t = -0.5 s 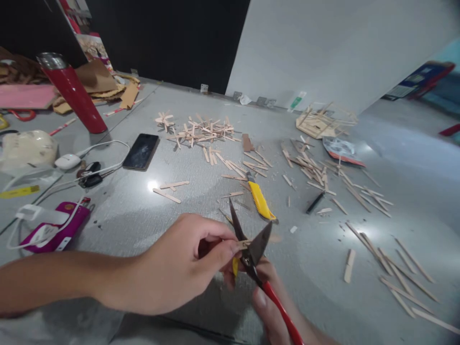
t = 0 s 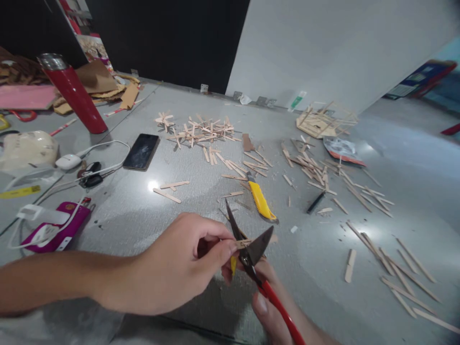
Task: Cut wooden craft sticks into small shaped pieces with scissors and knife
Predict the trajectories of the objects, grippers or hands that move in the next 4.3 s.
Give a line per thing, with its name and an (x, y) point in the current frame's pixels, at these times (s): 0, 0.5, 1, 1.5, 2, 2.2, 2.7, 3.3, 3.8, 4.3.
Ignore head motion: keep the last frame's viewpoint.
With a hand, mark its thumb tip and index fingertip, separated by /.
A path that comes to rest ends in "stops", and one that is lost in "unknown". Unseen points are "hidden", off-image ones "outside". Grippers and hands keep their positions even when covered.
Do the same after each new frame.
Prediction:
wooden craft stick: (245, 243) (245, 244) (247, 247) (247, 249) (248, 247) (250, 249) stops
left hand: (234, 244)/(234, 274) (236, 246)/(228, 277) (234, 253)/(227, 279) (237, 258)/(223, 289) (243, 255)/(229, 284) (249, 256)/(236, 283) (252, 264)/(231, 293) (250, 268)/(237, 297) (246, 264)/(232, 297) (249, 267)/(229, 300)
right hand: (247, 305)/(228, 263) (243, 303)/(227, 265) (232, 303)/(222, 255) (239, 283)/(228, 270) (243, 281)/(232, 281) (249, 281)/(237, 279) (251, 285)/(231, 293) (252, 290)/(224, 297) (255, 310)/(220, 256) (256, 307)/(217, 263)

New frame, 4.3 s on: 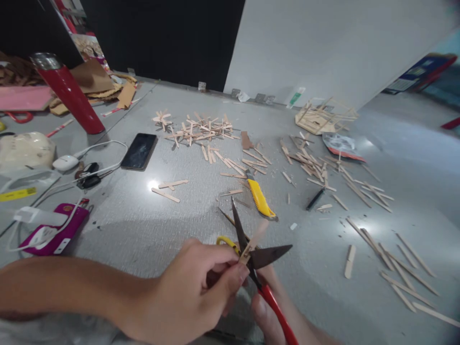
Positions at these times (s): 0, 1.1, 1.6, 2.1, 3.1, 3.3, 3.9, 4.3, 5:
wooden craft stick: (248, 250) (248, 252) (248, 251) (246, 252) (248, 249) (249, 251) (249, 249) (248, 249) (246, 241)
left hand: (248, 265)/(228, 299) (254, 266)/(236, 304) (249, 264)/(234, 306) (252, 265)/(235, 304) (246, 262)/(223, 293) (247, 265)/(228, 297) (249, 265)/(225, 293) (250, 266)/(233, 298) (243, 250)/(223, 283)
right hand: (255, 306)/(216, 262) (254, 283)/(239, 313) unknown

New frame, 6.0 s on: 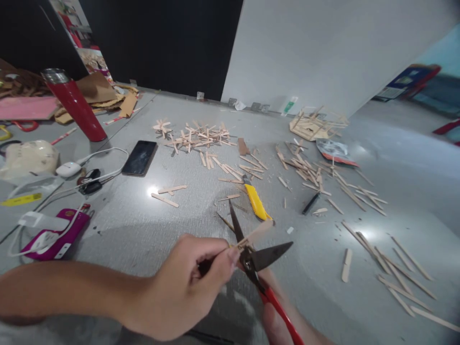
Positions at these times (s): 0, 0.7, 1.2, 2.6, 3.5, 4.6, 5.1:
scissors with red and yellow handles: (251, 273) (251, 275) (252, 276) (251, 277) (253, 277) (226, 254) (226, 254)
wooden craft stick: (244, 241) (246, 252) (244, 251) (245, 253) (245, 252) (246, 223) (238, 226)
left hand: (238, 249)/(216, 283) (240, 260)/(217, 289) (241, 259)/(214, 290) (245, 263)/(231, 300) (249, 262)/(227, 299) (226, 226)/(237, 223) (229, 226)/(234, 244)

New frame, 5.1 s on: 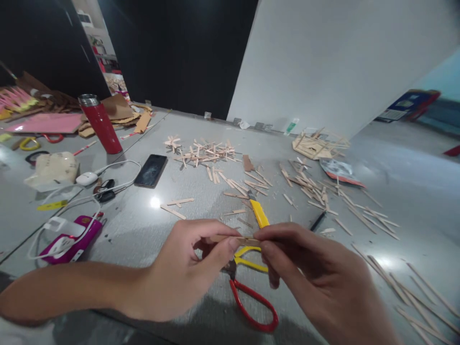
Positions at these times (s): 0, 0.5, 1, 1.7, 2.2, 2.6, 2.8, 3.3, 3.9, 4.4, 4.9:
wooden craft stick: (247, 240) (240, 237) (217, 227) (214, 228) (209, 234) stops
slim black and yellow craft knife: hidden hidden (252, 238) (265, 228) (288, 235) (255, 252) (257, 260) (252, 266) (253, 270) (251, 272) (246, 273)
left hand: (239, 239)/(243, 257) (232, 232)/(233, 255) (213, 229)/(215, 228) (210, 231)/(209, 231) (208, 226)/(208, 237) (206, 226)/(203, 242) (205, 227)/(201, 244) stops
right hand: (261, 242)/(253, 246) (254, 236)/(247, 224) (264, 236)/(252, 240) (258, 226)/(253, 225) (244, 219)/(245, 224) (220, 234)/(223, 243) (221, 241)/(222, 248) (219, 244)/(220, 253) (219, 243)/(220, 253) (218, 246)/(221, 258) (215, 246)/(220, 261)

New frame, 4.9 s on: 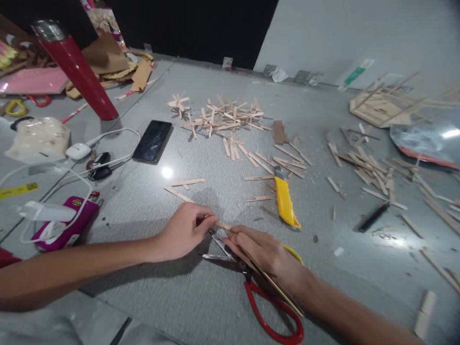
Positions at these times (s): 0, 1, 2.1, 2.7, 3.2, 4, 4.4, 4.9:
wooden craft stick: (221, 225) (229, 229) (231, 237) (225, 224) (221, 224) stops
slim black and yellow craft knife: (267, 277) (267, 265) (268, 272) (288, 249) (281, 252) (276, 255) stops
left hand: (218, 216)/(207, 236) (220, 228)/(226, 233) (224, 237)/(227, 241) (223, 217)/(220, 232) (220, 214)/(214, 226) (217, 214)/(214, 225) stops
right hand: (230, 243)/(234, 261) (247, 234)/(235, 227) (246, 250)/(235, 239) (239, 225)/(236, 233) (234, 226)/(235, 237) (233, 232)/(233, 243) stops

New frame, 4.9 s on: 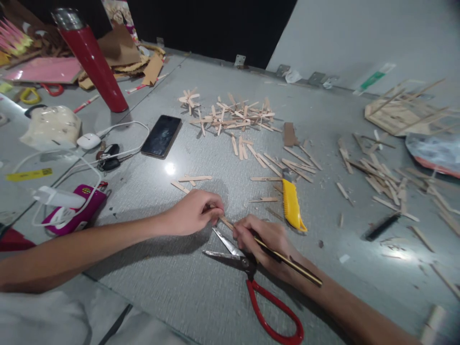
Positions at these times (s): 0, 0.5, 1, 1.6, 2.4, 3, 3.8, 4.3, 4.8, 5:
wooden craft stick: (224, 220) (223, 220) (223, 221) (223, 221) (238, 231) (229, 220) (226, 222) (225, 223) (225, 221) (223, 214)
slim black and yellow craft knife: (279, 256) (281, 253) (276, 263) (270, 262) (311, 278) (307, 257) (286, 252) (277, 257) (284, 257) (287, 264)
left hand: (222, 212)/(218, 224) (222, 213)/(219, 224) (223, 211)/(220, 223) (222, 211)/(219, 223) (227, 231)/(235, 235) (226, 214)/(227, 225) (226, 215)/(223, 228) (222, 214)/(219, 227) (224, 215)/(220, 226) (233, 214)/(227, 221)
right hand: (237, 232)/(238, 243) (238, 228)/(238, 240) (234, 233)/(237, 247) (231, 234)/(235, 248) (255, 227)/(255, 230) (284, 227)/(264, 210) (242, 223)/(237, 237) (236, 230)/(234, 242) (242, 228)/(236, 240) (247, 229)/(236, 234)

